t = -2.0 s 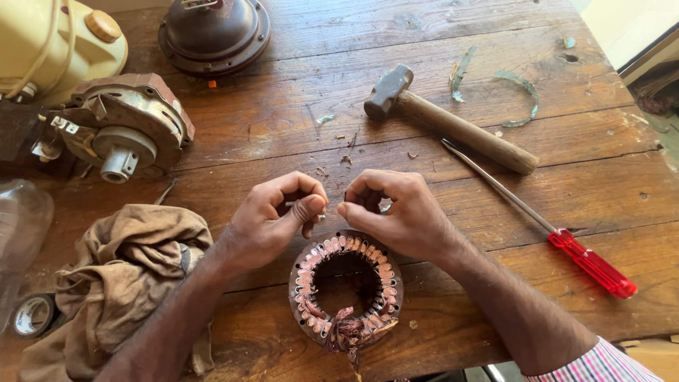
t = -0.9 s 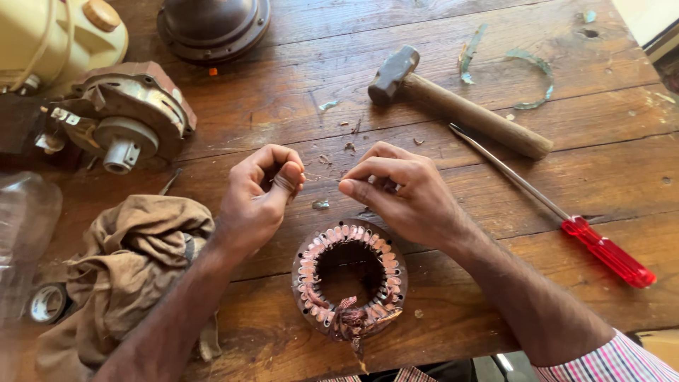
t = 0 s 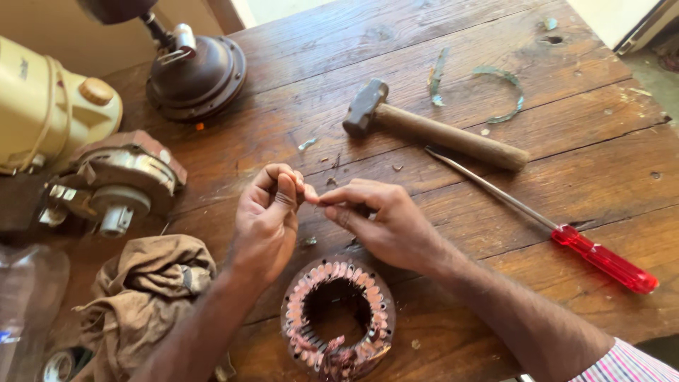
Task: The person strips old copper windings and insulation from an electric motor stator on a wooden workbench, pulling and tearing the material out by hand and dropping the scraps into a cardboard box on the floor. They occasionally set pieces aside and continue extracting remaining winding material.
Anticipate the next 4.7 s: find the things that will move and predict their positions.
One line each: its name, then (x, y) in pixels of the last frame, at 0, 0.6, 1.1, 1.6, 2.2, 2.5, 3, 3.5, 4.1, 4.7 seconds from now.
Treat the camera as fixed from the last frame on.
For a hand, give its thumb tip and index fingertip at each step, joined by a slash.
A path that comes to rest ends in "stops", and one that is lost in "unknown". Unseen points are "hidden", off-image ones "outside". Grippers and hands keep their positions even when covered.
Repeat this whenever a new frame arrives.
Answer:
thin copper wire strands: (313, 204) (315, 205) (314, 206) (330, 184) (331, 195) (328, 200) (327, 204) (364, 152) hidden hidden
left hand: (284, 179)/(293, 182) (288, 185)/(295, 189) (273, 176)/(282, 180) (264, 175)/(268, 159) (319, 202)/(327, 190) (321, 198)/(327, 196) (311, 196)/(314, 202) (287, 185)/(293, 175) (377, 128)/(395, 132) (365, 204)/(362, 182)
right hand: (325, 218)/(317, 202) (322, 217)/(330, 213) (328, 216)/(325, 206) (343, 188)/(343, 179) (335, 200)/(336, 182) (334, 207)/(329, 183) (341, 204)/(338, 200) (374, 166)/(377, 167) (440, 141)/(406, 148) (433, 154)/(427, 145)

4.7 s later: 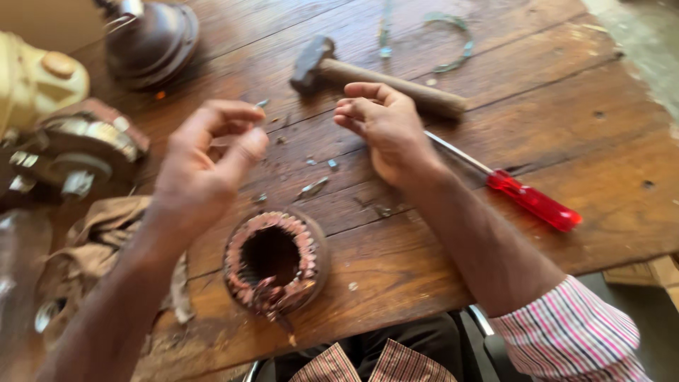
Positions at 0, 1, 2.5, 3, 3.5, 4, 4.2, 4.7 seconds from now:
motor stator with copper windings: (275, 260) (275, 260) (275, 260) (275, 260) (275, 260) (292, 250) (293, 246) (280, 170)
left hand: (257, 141)/(262, 123) (273, 176)/(281, 172) unknown
right hand: (348, 97)/(345, 89) (339, 94)/(339, 84) outside outside (490, 239)/(506, 215) (303, 300)/(286, 281) (295, 296)/(281, 276) (274, 180)/(265, 175)

